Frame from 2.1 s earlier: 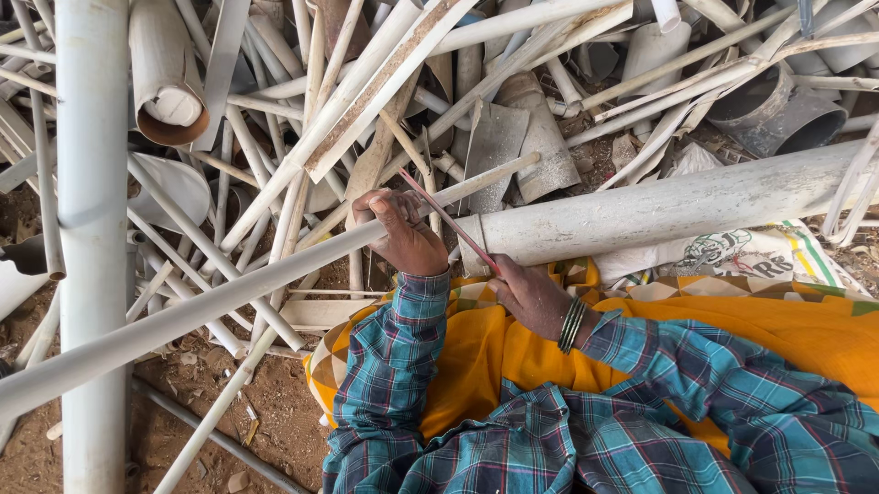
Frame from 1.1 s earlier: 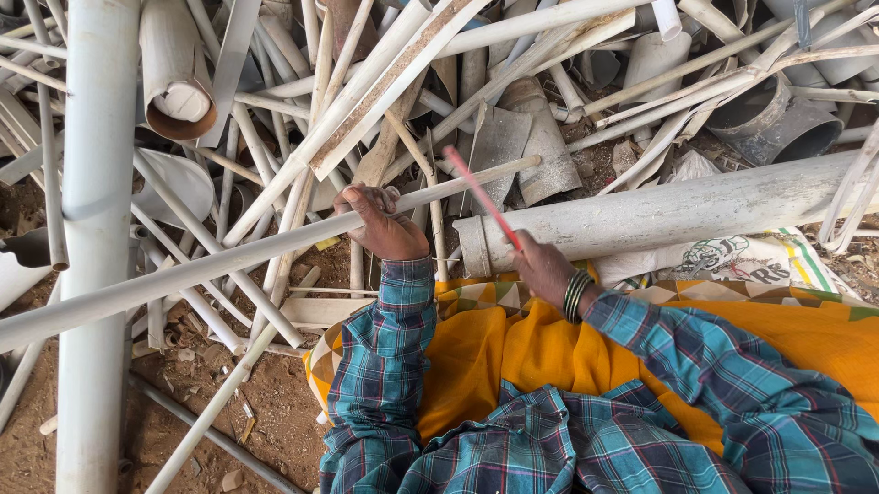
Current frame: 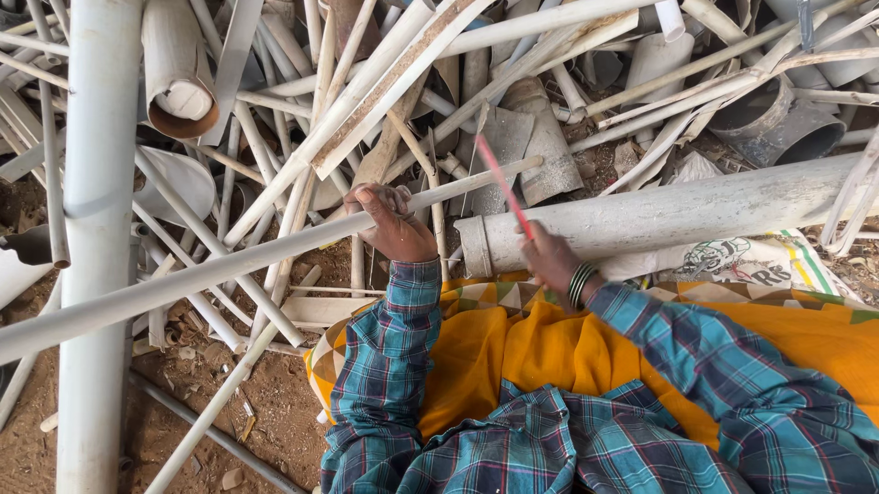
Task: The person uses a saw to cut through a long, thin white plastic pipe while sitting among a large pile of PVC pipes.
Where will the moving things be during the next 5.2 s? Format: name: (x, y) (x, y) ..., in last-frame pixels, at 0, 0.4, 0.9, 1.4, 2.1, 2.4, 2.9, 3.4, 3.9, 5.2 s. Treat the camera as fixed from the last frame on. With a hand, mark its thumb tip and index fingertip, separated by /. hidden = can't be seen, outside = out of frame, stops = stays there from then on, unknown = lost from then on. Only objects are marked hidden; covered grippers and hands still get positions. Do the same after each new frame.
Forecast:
long thin white plastic pipe: (277, 250) (280, 258) (281, 269) (280, 284) (281, 265) (280, 268) (276, 275) (274, 288) (279, 279) (278, 278)
red hacksaw blade: (504, 187) (524, 181) (501, 181) (487, 182) (529, 176) (456, 214) (468, 194) (508, 179) (533, 181) (464, 204)
left hand: (360, 194)/(375, 196) (359, 195)/(378, 196) (375, 199)/(393, 198) (387, 204)/(404, 200) (370, 199)/(390, 199) (377, 198)/(393, 195) (393, 190)/(406, 179) (401, 190)/(414, 185) stops
right hand: (527, 253)/(522, 233) (534, 228)/(537, 222) (528, 237)/(531, 227) (520, 241)/(519, 230) (537, 228)/(541, 219) (491, 276)/(498, 261) (504, 264)/(503, 253) (524, 231)/(525, 228) (534, 222)/(542, 226) (505, 254)/(505, 238)

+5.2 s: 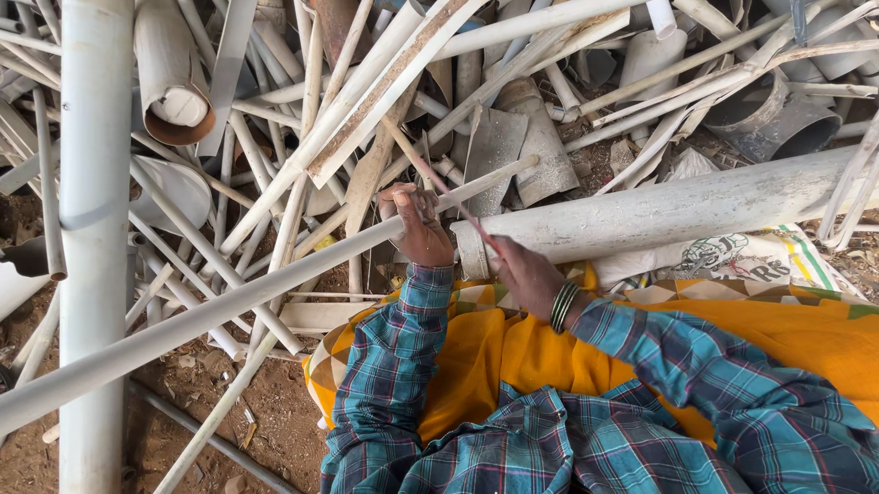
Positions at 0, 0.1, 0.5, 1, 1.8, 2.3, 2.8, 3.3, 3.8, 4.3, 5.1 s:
red hacksaw blade: (460, 207) (458, 212) (480, 192) (505, 185) (467, 209) (467, 210) (454, 219) (459, 216) (455, 218) (477, 195) (462, 222)
right hand: (502, 257)/(502, 241) (499, 258)/(499, 241) (511, 254)/(511, 255) (522, 235)/(522, 234) (504, 264)/(510, 252) (504, 265)/(509, 257) (499, 277)/(504, 265) (501, 273)/(507, 265) (497, 279)/(505, 268) (514, 252)/(518, 249) (503, 270)/(510, 259)

